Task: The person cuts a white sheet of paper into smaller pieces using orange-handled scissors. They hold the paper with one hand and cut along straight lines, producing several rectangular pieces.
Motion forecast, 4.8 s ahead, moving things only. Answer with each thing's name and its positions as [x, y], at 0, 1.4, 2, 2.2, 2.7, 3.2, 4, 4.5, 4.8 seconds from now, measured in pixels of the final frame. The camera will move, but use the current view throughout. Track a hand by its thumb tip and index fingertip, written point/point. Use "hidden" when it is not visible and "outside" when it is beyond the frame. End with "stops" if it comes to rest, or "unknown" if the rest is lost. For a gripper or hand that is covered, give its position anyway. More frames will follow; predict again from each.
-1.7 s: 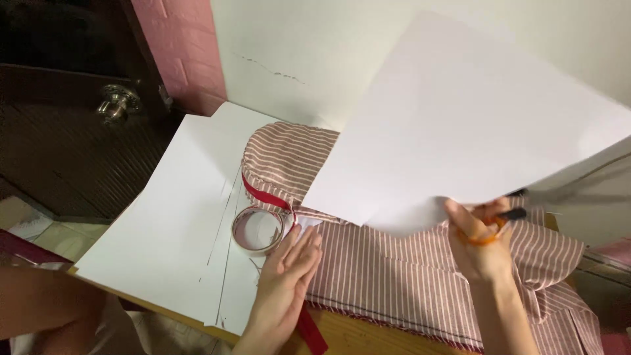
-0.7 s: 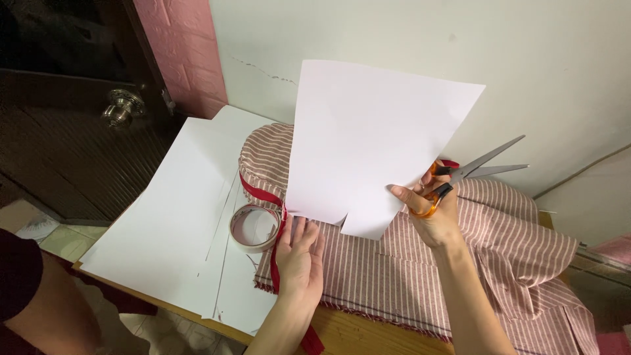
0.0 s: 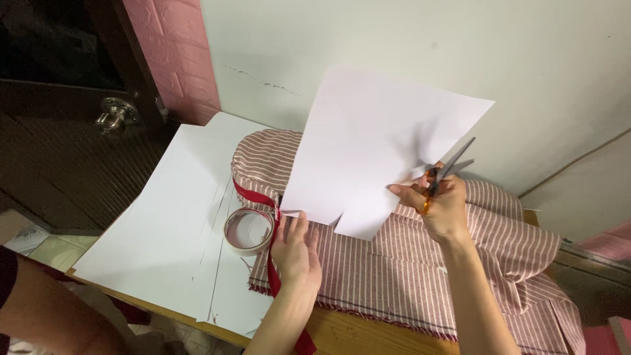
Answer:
orange-handled scissors: [439, 176] [416, 179] [386, 184] [382, 182] [386, 182] [385, 181] [495, 215] [488, 262] [479, 262]
large white paper sheet: [372, 150] [350, 136] [334, 117] [314, 136] [328, 125] [326, 131] [426, 165] [425, 242] [420, 241]
long red zipper strip: [272, 268] [272, 268] [272, 268] [272, 268] [272, 268] [272, 268] [272, 268] [272, 268] [272, 302]
left hand: [303, 217]/[284, 216] [311, 216]/[293, 212] [308, 212]/[295, 212] [301, 213]/[296, 214] [296, 213]/[294, 218] [295, 214]/[293, 218] [270, 237]/[263, 227] [274, 210]/[255, 190] [286, 219]/[263, 198]
right hand: [395, 190]/[419, 193] [375, 187]/[402, 180] [356, 203]/[375, 183] [352, 197]/[374, 188] [355, 197]/[377, 189] [353, 194]/[377, 186] [462, 230]/[479, 230] [470, 281]/[480, 274] [466, 282]/[476, 279]

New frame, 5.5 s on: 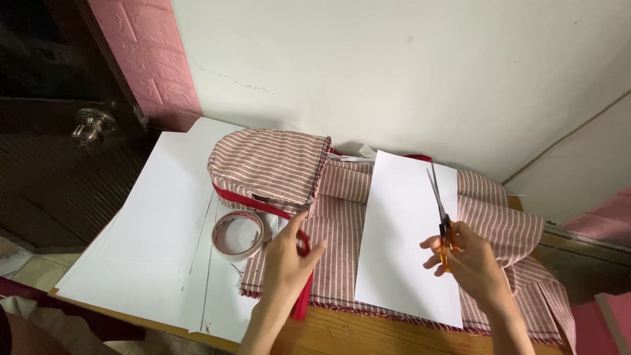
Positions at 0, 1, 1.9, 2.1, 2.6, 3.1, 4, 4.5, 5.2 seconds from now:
orange-handled scissors: [444, 219] [461, 206] [574, 184] [557, 179] [564, 183] [533, 184] [510, 237] [483, 216] [466, 205]
large white paper sheet: [409, 235] [409, 235] [467, 134] [450, 137] [453, 143] [432, 212] [394, 225] stops
long red zipper strip: [305, 271] [228, 251] [222, 255] [222, 255] [223, 275] stops
left hand: [323, 240]/[306, 214] [244, 244]/[237, 226] [239, 241]/[235, 240] [238, 241]/[234, 239] [308, 239]/[285, 224] [263, 228]/[267, 226] [234, 270]/[255, 250] [249, 253]/[266, 232] [346, 284]/[328, 253]
right hand: [437, 247]/[438, 241] [433, 229]/[469, 219] [511, 177]/[544, 185] [490, 174]/[522, 181] [495, 176]/[527, 185] [483, 197]/[507, 196] [529, 231]/[461, 215] [458, 229]/[439, 239] [435, 218]/[444, 209]

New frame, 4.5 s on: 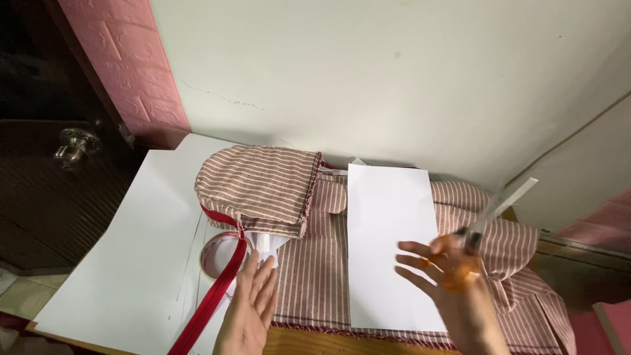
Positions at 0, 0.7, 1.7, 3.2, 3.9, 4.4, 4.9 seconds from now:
orange-handled scissors: [475, 233] [458, 217] [322, 192] [551, 184] [453, 151] [416, 168] [417, 166]
large white paper sheet: [392, 245] [392, 245] [392, 245] [419, 166] [318, 126] [301, 148] [310, 149]
left hand: [236, 276]/[255, 252] [339, 304]/[320, 271] [310, 259]/[277, 228] [326, 280]/[331, 280] [289, 258]/[279, 237] [278, 245]/[255, 236] [284, 236]/[255, 236]
right hand: [450, 247]/[432, 257] [428, 231]/[436, 222] [297, 227]/[317, 198] [479, 180]/[511, 185] [382, 152]/[415, 158] [358, 172]/[385, 177] [360, 171]/[387, 176]

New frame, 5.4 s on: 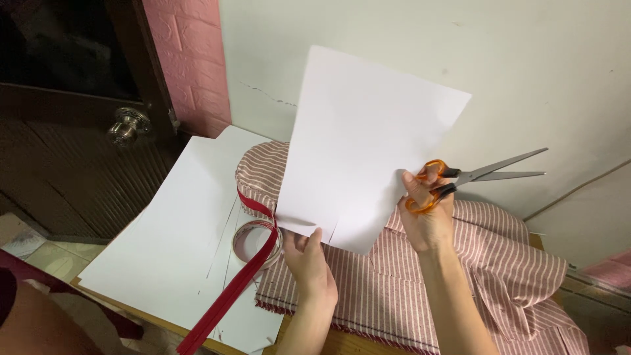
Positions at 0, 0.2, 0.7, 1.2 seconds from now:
orange-handled scissors: [461, 178] [456, 179] [455, 211] [457, 208]
large white paper sheet: [357, 148] [352, 153] [343, 176] [357, 168]
left hand: [319, 231]/[297, 215] [317, 231]/[306, 220] [304, 225]/[287, 221] [306, 230]/[289, 225]
right hand: [404, 176]/[429, 185] [397, 178]/[422, 183] [392, 202]/[419, 206] [395, 200]/[423, 205]

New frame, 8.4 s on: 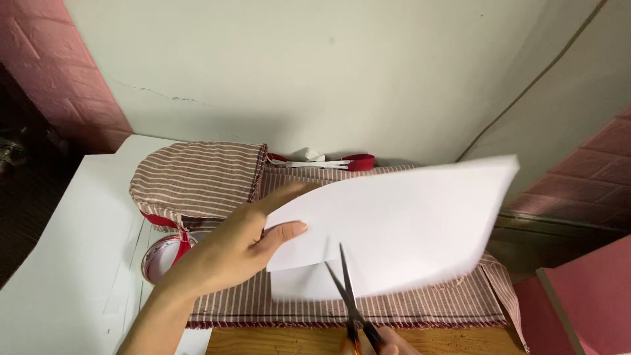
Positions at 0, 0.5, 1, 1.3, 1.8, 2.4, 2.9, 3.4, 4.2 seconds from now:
orange-handled scissors: [353, 311] [347, 301] [354, 302] [356, 303] [346, 293] [327, 278] [332, 285] [343, 246] [411, 263]
large white paper sheet: [394, 232] [394, 220] [417, 239] [414, 238] [386, 242] [347, 231] [351, 230] [351, 230] [370, 227]
small white paper rectangle: hidden hidden hidden hidden hidden hidden [285, 241] [274, 245] [347, 263]
left hand: [304, 225]/[314, 188] [295, 229]/[289, 227] [308, 242]/[294, 246] [312, 240]/[290, 247] [305, 246]/[281, 257] [286, 244]/[269, 254] [286, 244]/[276, 246] [268, 244]/[270, 246] [294, 228]/[300, 233]
right hand: [351, 321]/[395, 334] [353, 336]/[337, 340] [357, 336]/[337, 348] [355, 333]/outside [343, 326]/[343, 354] [322, 292]/[326, 327] [319, 283]/[324, 310] [351, 265]/[328, 291] [376, 272]/[370, 272]

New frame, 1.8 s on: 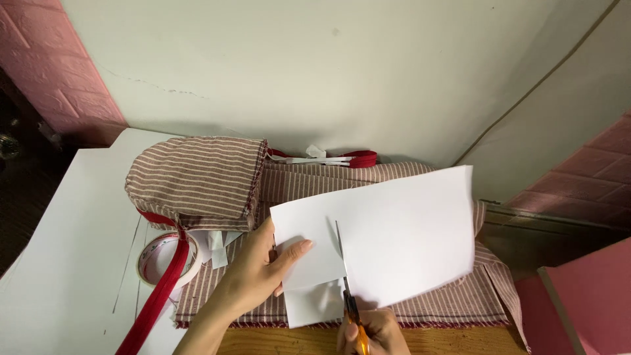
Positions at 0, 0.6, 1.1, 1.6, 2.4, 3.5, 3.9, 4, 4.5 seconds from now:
orange-handled scissors: [348, 293] [328, 277] [333, 283] [345, 244] [413, 262] [382, 243] [378, 243] [373, 243] [471, 278]
large white paper sheet: [389, 242] [349, 229] [354, 228] [354, 228] [372, 225] [369, 230] [369, 230] [367, 226] [358, 165]
small white paper rectangle: hidden hidden [286, 239] [275, 243] [348, 261] [325, 246] [326, 247] [326, 247] [321, 212]
left hand: [307, 245]/[282, 256] [287, 242]/[270, 252] [287, 242]/[276, 243] [269, 242]/[271, 243] [295, 225]/[301, 230] [313, 235]/[320, 232] [314, 234]/[308, 216] [314, 233]/[308, 214] [300, 221]/[293, 222]
right hand: [345, 326]/[345, 354] [323, 291]/[327, 326] [320, 282]/[325, 309] [353, 263]/[329, 290] [377, 271]/[372, 271] [345, 255]/[354, 266] [344, 258]/[353, 263] [344, 257]/[353, 261] [428, 273]/[410, 264]

